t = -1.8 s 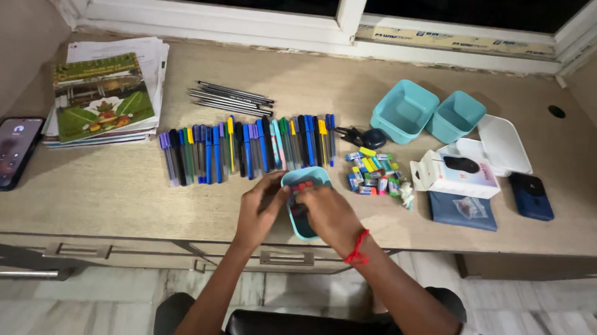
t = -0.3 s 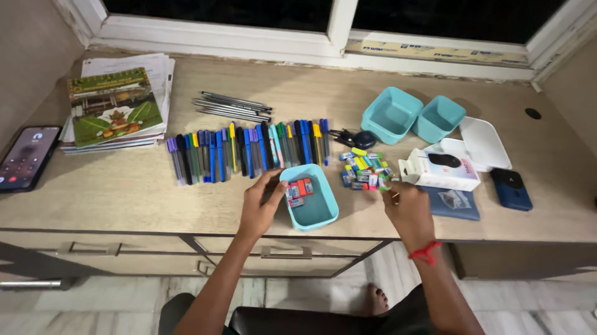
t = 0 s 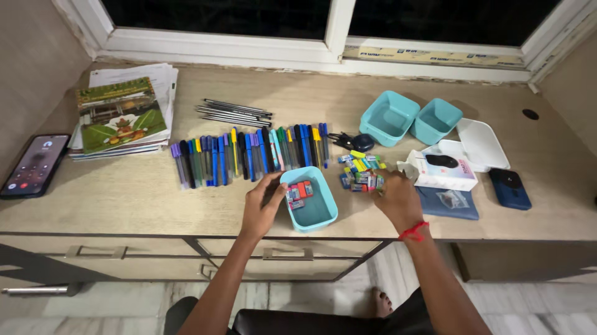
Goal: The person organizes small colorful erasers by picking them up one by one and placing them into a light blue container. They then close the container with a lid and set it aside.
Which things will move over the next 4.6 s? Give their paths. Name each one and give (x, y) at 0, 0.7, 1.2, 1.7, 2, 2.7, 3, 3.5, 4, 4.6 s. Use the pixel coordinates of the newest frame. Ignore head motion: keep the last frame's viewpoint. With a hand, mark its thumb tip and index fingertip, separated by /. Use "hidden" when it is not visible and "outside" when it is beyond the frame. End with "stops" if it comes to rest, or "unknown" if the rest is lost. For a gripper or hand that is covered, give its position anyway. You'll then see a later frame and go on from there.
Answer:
pink eraser in sleeve: (359, 187) (343, 184) (307, 197) stops
right hand: (372, 191)/(374, 172) (344, 189)/(350, 184) (308, 196)/(312, 192) (313, 196)/(316, 193) (318, 199)/(318, 203) (321, 199)/(312, 192) (320, 200)/(311, 194) (315, 203)/(312, 199) (323, 203)/(313, 196) (344, 190)/(343, 180)

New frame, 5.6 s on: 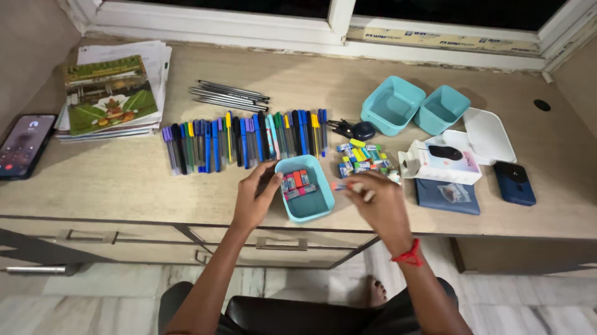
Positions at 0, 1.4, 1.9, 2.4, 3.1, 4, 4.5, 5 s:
orange-red eraser in sleeve: (342, 186) (295, 196) (296, 201) stops
green eraser in blue sleeve: hidden (361, 170) (368, 177) (375, 183) (308, 192) (307, 194) (309, 195) (312, 197)
right hand: (345, 192)/(346, 180) (300, 199)/(298, 199) (337, 179)/(338, 175) (376, 188)/(377, 181) (320, 195)/(303, 185) (315, 193)/(305, 190) (313, 189)/(304, 188) (362, 178)/(361, 166)

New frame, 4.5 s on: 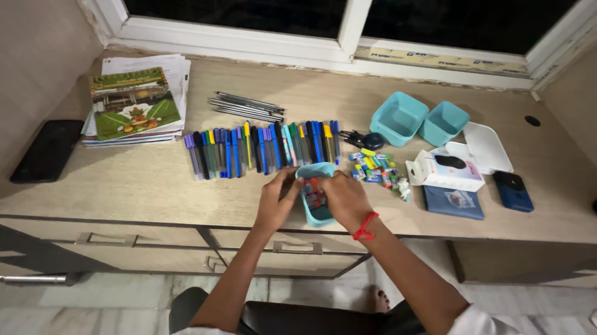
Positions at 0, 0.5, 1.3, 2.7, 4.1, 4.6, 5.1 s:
blue eraser in sleeve: (357, 175) (357, 175) (356, 177) (314, 203) (314, 210) stops
yellow eraser in sleeve: hidden hidden (360, 169) (360, 169) (360, 169) (354, 183) (331, 196)
right hand: (328, 192)/(320, 192) (374, 182)/(373, 172) (360, 186)/(363, 177) (325, 205)/(320, 204) (367, 186)/(376, 167) (357, 191)/(362, 181) (339, 199)/(332, 189)

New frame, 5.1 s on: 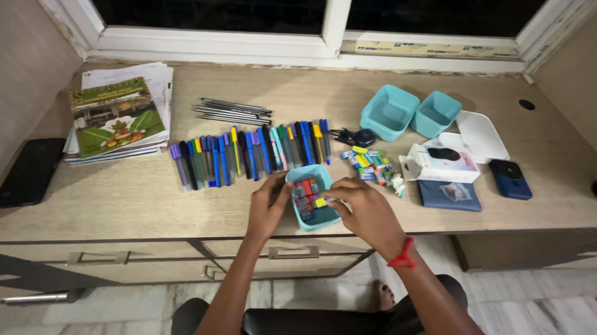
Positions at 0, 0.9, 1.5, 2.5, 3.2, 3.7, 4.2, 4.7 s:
eraser in blue-white sleeve: (367, 174) (367, 174) (367, 174) (367, 174) (360, 197) (319, 212) (314, 215) (315, 216)
right hand: (330, 205)/(323, 195) (328, 209)/(324, 204) (329, 210)/(322, 205) (367, 187)/(367, 175) (362, 203)/(361, 192) (326, 217)/(317, 212) (319, 217)/(310, 214) (320, 217)/(312, 214)

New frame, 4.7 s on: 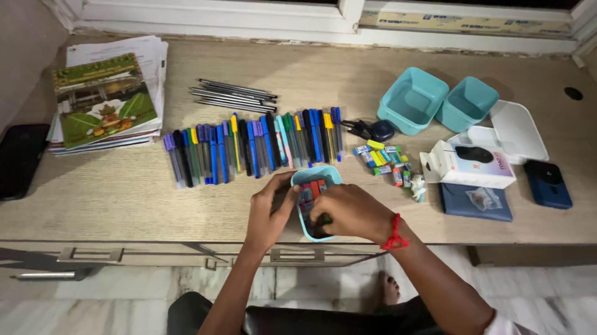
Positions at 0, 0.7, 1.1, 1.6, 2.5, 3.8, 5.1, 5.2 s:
light blue container with erasers: (319, 203) (320, 207) (325, 207) (323, 207) (322, 209) (323, 213) stops
eraser in blue-white sleeve: (322, 224) (322, 228) (334, 231) (334, 231) hidden hidden hidden hidden
green eraser in sleeve: (382, 170) (382, 170) (382, 170) (373, 189) (353, 190) (327, 203) stops
left hand: (297, 187)/(297, 174) (299, 189)/(297, 177) (300, 190)/(299, 178) (299, 190)/(299, 179) (299, 192)/(295, 180) (301, 209)/(309, 182) stops
right hand: (327, 226)/(318, 222) (320, 231)/(316, 229) (386, 189)/(389, 168) (380, 199)/(377, 185) (353, 201)/(360, 192) (334, 203)/(327, 200) (390, 186)/(403, 177) (390, 188)/(397, 179)

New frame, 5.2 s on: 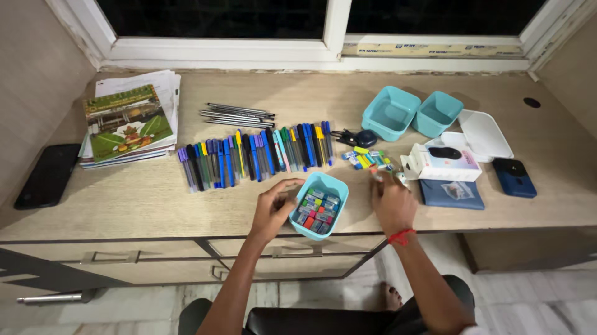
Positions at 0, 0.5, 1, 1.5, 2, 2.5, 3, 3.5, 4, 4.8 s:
orange eraser in sleeve: (376, 173) (364, 198) (324, 193) (317, 192) (315, 192) (315, 192) (315, 192) (315, 192) hidden hidden
white eraser in blue sleeve: hidden (353, 161) (353, 161) (353, 161) (353, 161) (353, 161) (354, 168) (367, 190) (334, 189) (325, 199)
right hand: (373, 183)/(378, 174) (363, 204)/(363, 192) (330, 198)/(324, 190) (321, 195)/(317, 190) (318, 198)/(318, 187) (361, 169)/(365, 158) (355, 172)/(351, 163) (361, 193)/(360, 185) (330, 195)/(330, 187) (331, 200)/(330, 196)

